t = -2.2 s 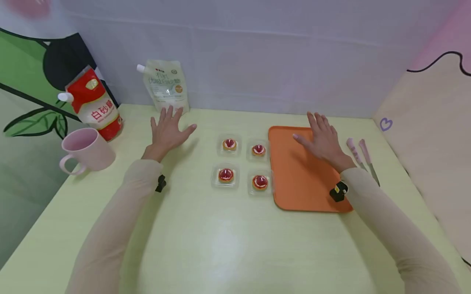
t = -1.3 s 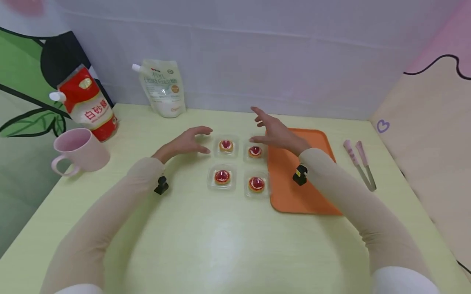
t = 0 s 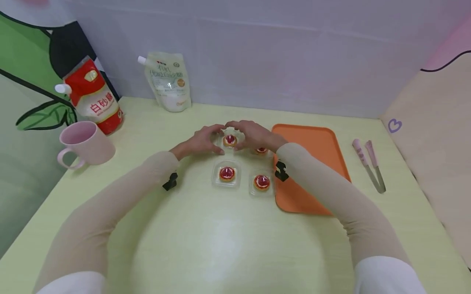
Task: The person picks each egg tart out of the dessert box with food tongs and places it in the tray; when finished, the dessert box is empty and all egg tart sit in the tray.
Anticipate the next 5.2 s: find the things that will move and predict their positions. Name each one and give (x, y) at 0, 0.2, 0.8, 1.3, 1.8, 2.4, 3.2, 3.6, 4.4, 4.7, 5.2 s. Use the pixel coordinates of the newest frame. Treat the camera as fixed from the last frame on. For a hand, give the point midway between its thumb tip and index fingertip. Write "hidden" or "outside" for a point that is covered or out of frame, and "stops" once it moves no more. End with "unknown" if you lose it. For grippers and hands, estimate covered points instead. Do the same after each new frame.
clear plastic dome lid: (230, 140) (230, 140) (230, 139) (230, 139) (230, 139) (231, 139) (229, 138) (230, 136) (229, 135) (229, 131) (235, 130)
right hand: (223, 138) (223, 138) (223, 140) (221, 140) (221, 140) (221, 140) (220, 138) (219, 137) (220, 136) (219, 133) (228, 130)

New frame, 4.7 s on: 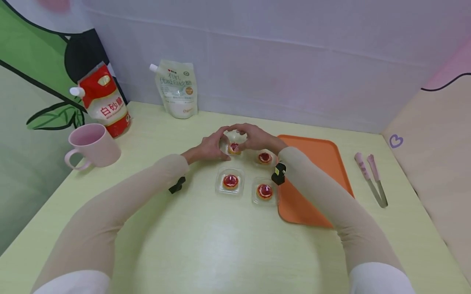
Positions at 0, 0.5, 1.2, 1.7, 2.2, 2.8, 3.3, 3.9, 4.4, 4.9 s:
clear plastic dome lid: (235, 138) (242, 137) (239, 132) (239, 124) (238, 123) (236, 117) (232, 110) (222, 115) (221, 121) (218, 127)
left hand: (224, 142) (225, 146) (225, 147) (221, 134) (225, 113) (223, 109) (216, 107) (208, 112) (206, 117) (204, 124)
right hand: (225, 140) (234, 138) (232, 131) (238, 116) (237, 112) (237, 109) (234, 107) (226, 113) (223, 119) (219, 125)

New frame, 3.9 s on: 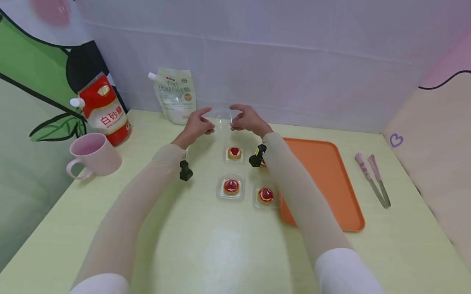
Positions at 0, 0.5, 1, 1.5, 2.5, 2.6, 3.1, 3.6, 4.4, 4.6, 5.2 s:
clear plastic dome lid: (221, 119) (220, 126) (217, 131) stops
left hand: (206, 117) (205, 122) (203, 129) (201, 130) (195, 122) (198, 121) (237, 134) (256, 155) (257, 158) stops
right hand: (224, 117) (222, 124) (218, 129) (217, 130) (238, 122) (241, 122) (258, 131) (267, 148) (265, 159) stops

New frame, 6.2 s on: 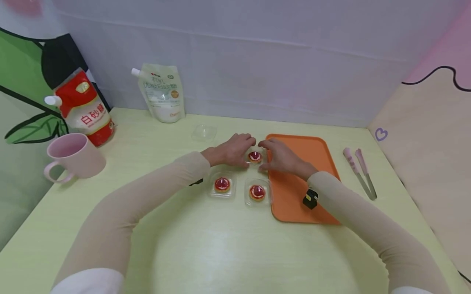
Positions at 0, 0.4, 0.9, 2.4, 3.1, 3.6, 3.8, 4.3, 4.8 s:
clear plastic dome lid: (255, 156) (255, 155) (255, 155) (258, 152) (275, 149) (275, 147) (275, 146) (267, 133) (260, 131)
left hand: (246, 156) (245, 155) (246, 154) (247, 154) (248, 154) (248, 156) (248, 156) (250, 132) (248, 118)
right hand: (252, 158) (253, 157) (254, 157) (253, 153) (265, 150) (265, 149) (264, 148) (263, 136) (260, 124)

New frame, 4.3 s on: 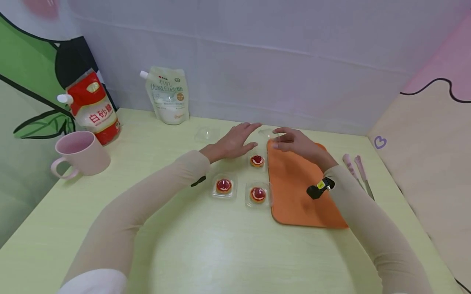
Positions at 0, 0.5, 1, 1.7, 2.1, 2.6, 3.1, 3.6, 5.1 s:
clear plastic dome lid: (270, 136) (263, 134) (261, 133) (261, 125) (257, 119) (254, 127) (255, 133) (256, 135) (253, 137)
left hand: (253, 135) (252, 121) (251, 123) (247, 119) (243, 115) (240, 125) (242, 129) (242, 133) (238, 124)
right hand: (266, 139) (263, 127) (264, 126) (261, 121) (260, 118) (255, 125) (255, 131) (255, 134) (257, 127)

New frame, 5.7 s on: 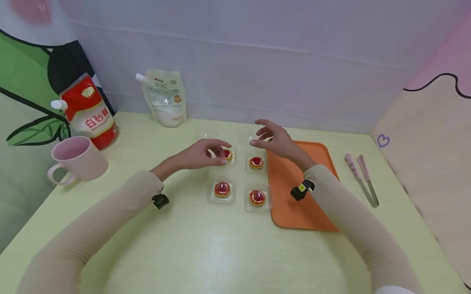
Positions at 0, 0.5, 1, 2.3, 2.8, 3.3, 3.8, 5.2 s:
clear plastic dome lid: (222, 189) (222, 189) (222, 189) (223, 187) (223, 187) (223, 187) (224, 186) (237, 173)
left hand: (222, 155) (211, 173) (210, 188) (214, 187) stops
right hand: (246, 133) (231, 159) (218, 180) (214, 190) (214, 190) (214, 190) (215, 189) (229, 177)

